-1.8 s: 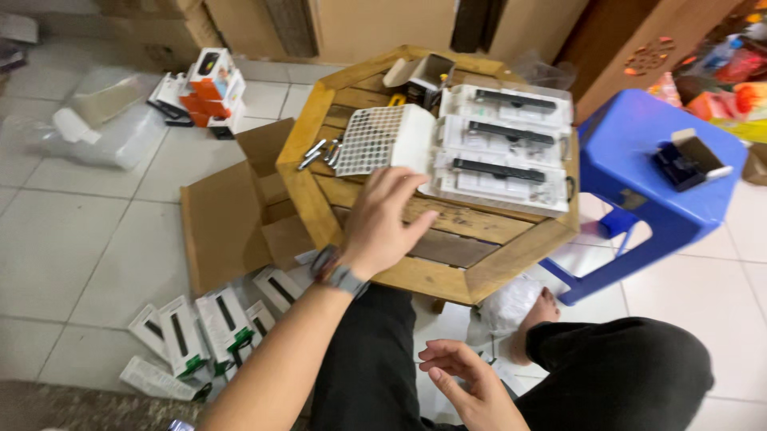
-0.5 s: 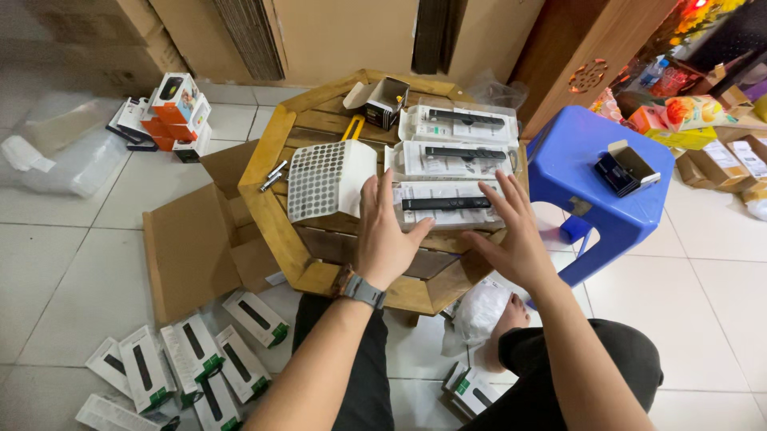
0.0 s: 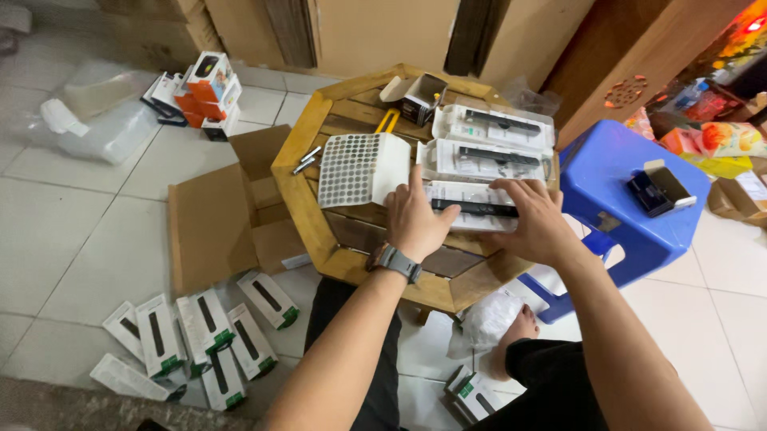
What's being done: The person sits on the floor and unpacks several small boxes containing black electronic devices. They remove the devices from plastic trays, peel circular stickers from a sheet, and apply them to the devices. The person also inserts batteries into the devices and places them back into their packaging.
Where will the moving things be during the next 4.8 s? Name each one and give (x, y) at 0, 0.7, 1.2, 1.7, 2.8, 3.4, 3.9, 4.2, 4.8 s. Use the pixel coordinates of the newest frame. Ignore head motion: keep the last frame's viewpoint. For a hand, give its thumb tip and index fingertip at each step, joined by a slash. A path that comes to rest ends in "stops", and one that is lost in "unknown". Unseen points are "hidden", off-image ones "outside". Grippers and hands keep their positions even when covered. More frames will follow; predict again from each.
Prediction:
clear plastic tray with black device: (472, 208) (453, 234) (438, 237) (424, 234) (362, 399) (286, 363) outside outside outside
white and green product box: (475, 223) (449, 226) (450, 222) (470, 235) (403, 399) outside outside outside outside
small white sachet: hidden hidden hidden hidden (413, 238) (413, 238) (413, 238) (413, 238) (429, 318)
left hand: (456, 210)/(417, 164) (439, 218)/(380, 183) (436, 226)/(419, 223) (414, 220)/(409, 211) (359, 404)/(376, 365) (249, 378)/(266, 338) outside/(363, 415) (372, 373)/(399, 330) (421, 311)/(424, 315)
right hand: (487, 237)/(494, 187) (465, 270)/(483, 215) (453, 284)/(473, 220) (473, 293)/(487, 232) (413, 377)/(411, 346) outside outside outside/(422, 423) outside

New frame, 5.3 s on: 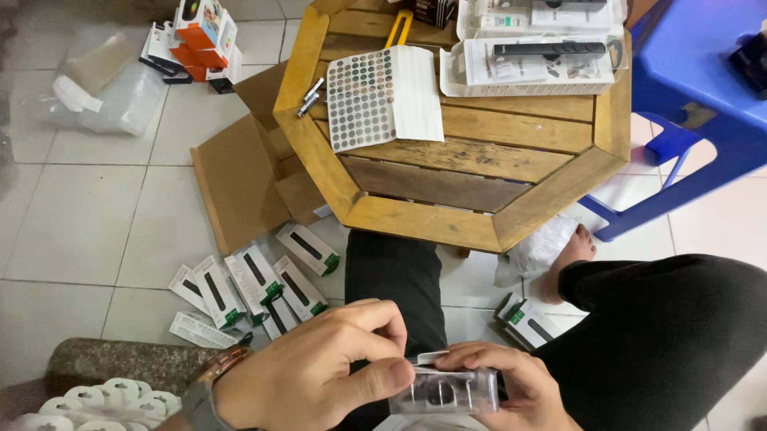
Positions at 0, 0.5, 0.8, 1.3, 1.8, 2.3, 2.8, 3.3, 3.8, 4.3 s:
clear plastic tray with black device: (443, 393) (429, 387) (437, 375) (444, 372) (445, 371) (441, 381) (432, 388) (450, 416) (454, 408) (461, 416)
white and green product box: (431, 362) (425, 359) (430, 352) (436, 352) (449, 383) (448, 405) (441, 415) outside outside outside
silver and black battery: (307, 105) (307, 104) (376, 205) hidden hidden hidden hidden hidden hidden hidden
left hand: (406, 375)/(399, 389) (313, 106)/(302, 106) (353, 217)/(361, 204) (396, 383)/(412, 365) (420, 414)/(424, 360) (422, 424)/(413, 411) (421, 427)/(411, 425) outside outside outside
right hand: (462, 403)/(468, 361) (462, 407)/(459, 364) (460, 396)/(467, 357) (456, 392)/(460, 351) (455, 399)/(463, 344) (456, 409)/(463, 370) (456, 408)/(472, 389) outside/(411, 353) outside/(418, 359) outside/(420, 342)

